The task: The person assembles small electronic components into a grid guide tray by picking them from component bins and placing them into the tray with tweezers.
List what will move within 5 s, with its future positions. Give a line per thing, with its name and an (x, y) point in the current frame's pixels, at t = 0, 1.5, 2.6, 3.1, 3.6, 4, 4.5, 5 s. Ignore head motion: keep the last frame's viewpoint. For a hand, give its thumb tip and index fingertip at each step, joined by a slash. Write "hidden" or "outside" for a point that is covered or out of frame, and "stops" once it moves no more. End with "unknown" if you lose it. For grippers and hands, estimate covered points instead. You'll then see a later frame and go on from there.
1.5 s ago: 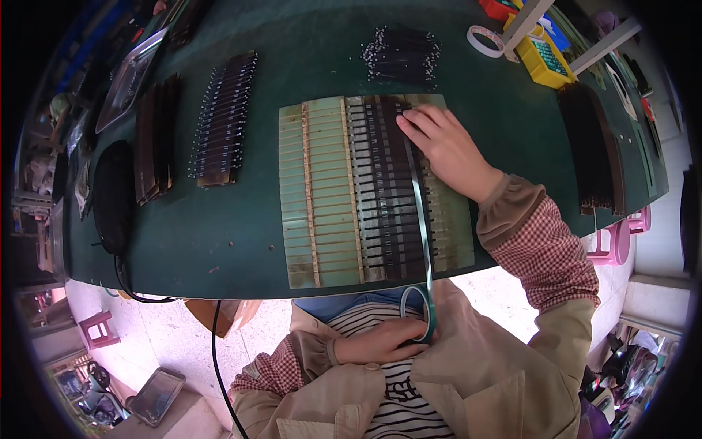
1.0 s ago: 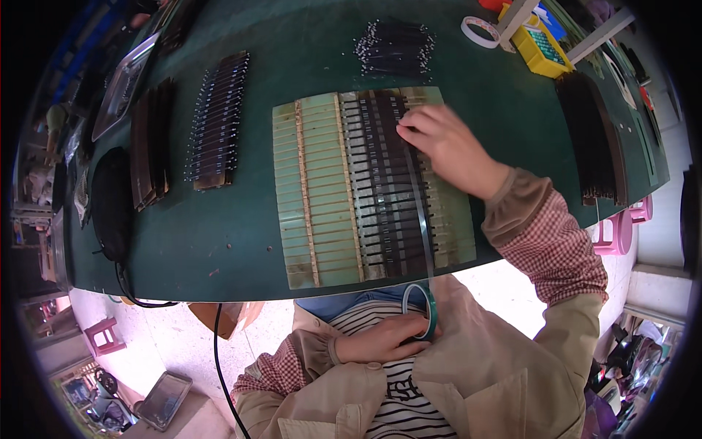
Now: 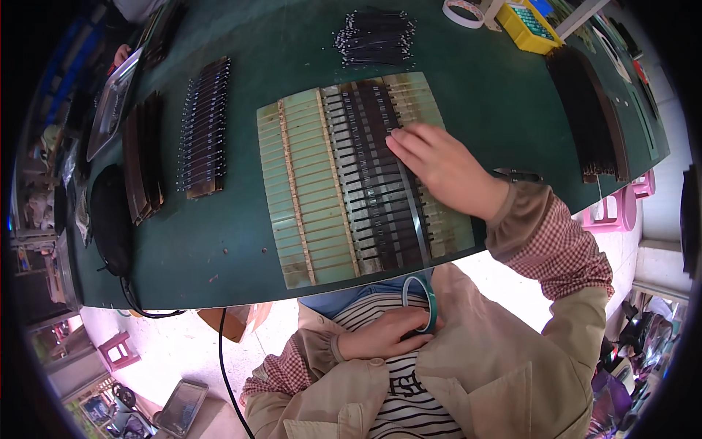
right hand: (424, 167)/(385, 148) (440, 202)/(411, 174) (441, 236)/(413, 209) (446, 246)/(417, 222) (445, 256)/(424, 232) (445, 264)/(418, 242) (445, 271)/(420, 253) (524, 170)/(520, 151)

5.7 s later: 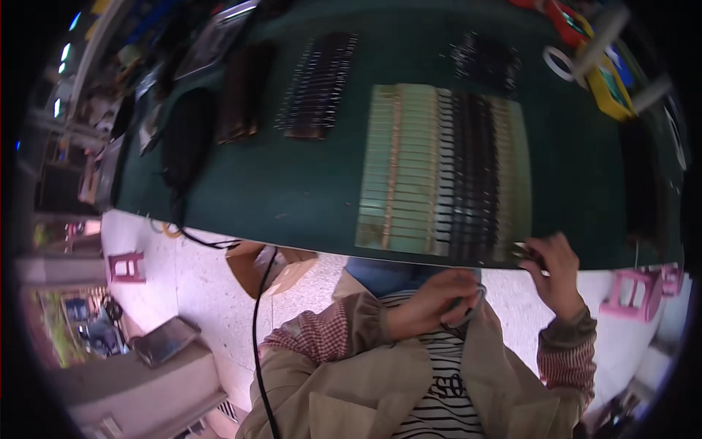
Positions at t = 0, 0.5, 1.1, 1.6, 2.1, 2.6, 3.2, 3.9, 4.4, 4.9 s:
green tape roll: (466, 304) (472, 311) (354, 280) (332, 268) stops
metal thread snips: (530, 255) (501, 265) (580, 210) stops
brown strip with taped black components: (473, 178) (473, 178) (473, 178) (473, 178) (473, 178) (477, 171) (490, 157) (450, 121) (332, 83) (328, 83)
left hand: (474, 284)/(479, 283) (473, 280)/(475, 286) (344, 260)/(347, 268) (324, 241)/(333, 251) (430, 308)/(448, 288) (460, 305)/(488, 277) (460, 309)/(486, 281) (396, 217)/(405, 229) (312, 150)/(321, 158) (309, 144)/(320, 152)
right hand: (529, 261)/(534, 241) (503, 276)/(497, 261) (580, 213)/(584, 193) (566, 195)/(564, 172) (517, 121)/(505, 98) (474, 97)/(462, 83) (484, 63)/(479, 70) (490, 29)/(478, 32) (366, 20)/(359, 21) (356, 30)/(346, 31)

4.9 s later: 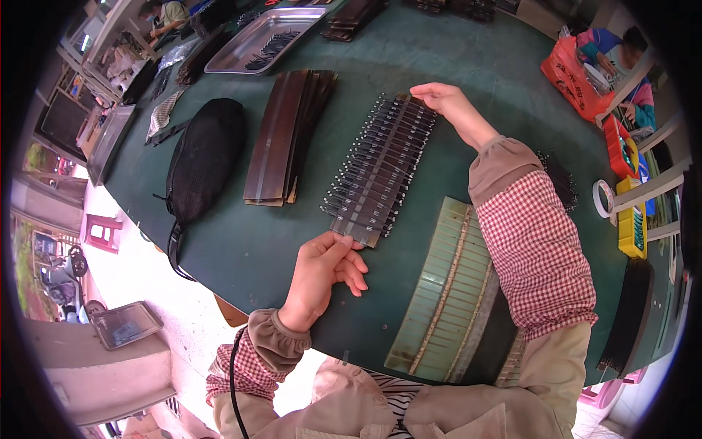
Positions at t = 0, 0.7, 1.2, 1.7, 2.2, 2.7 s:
plain brown strip: hidden hidden hidden (628, 314) (639, 331) (495, 298)
left hand: (347, 237)/(356, 248) (348, 243)/(361, 257) (333, 236)/(355, 246) (133, 250)/(153, 262) (261, 151)/(283, 146) (478, 303)/(486, 286)
right hand: (424, 97)/(412, 91) (451, 93)/(443, 81) (598, 285)/(605, 270) (634, 312)/(652, 306) (648, 318)/(644, 291) (517, 304)/(527, 273)

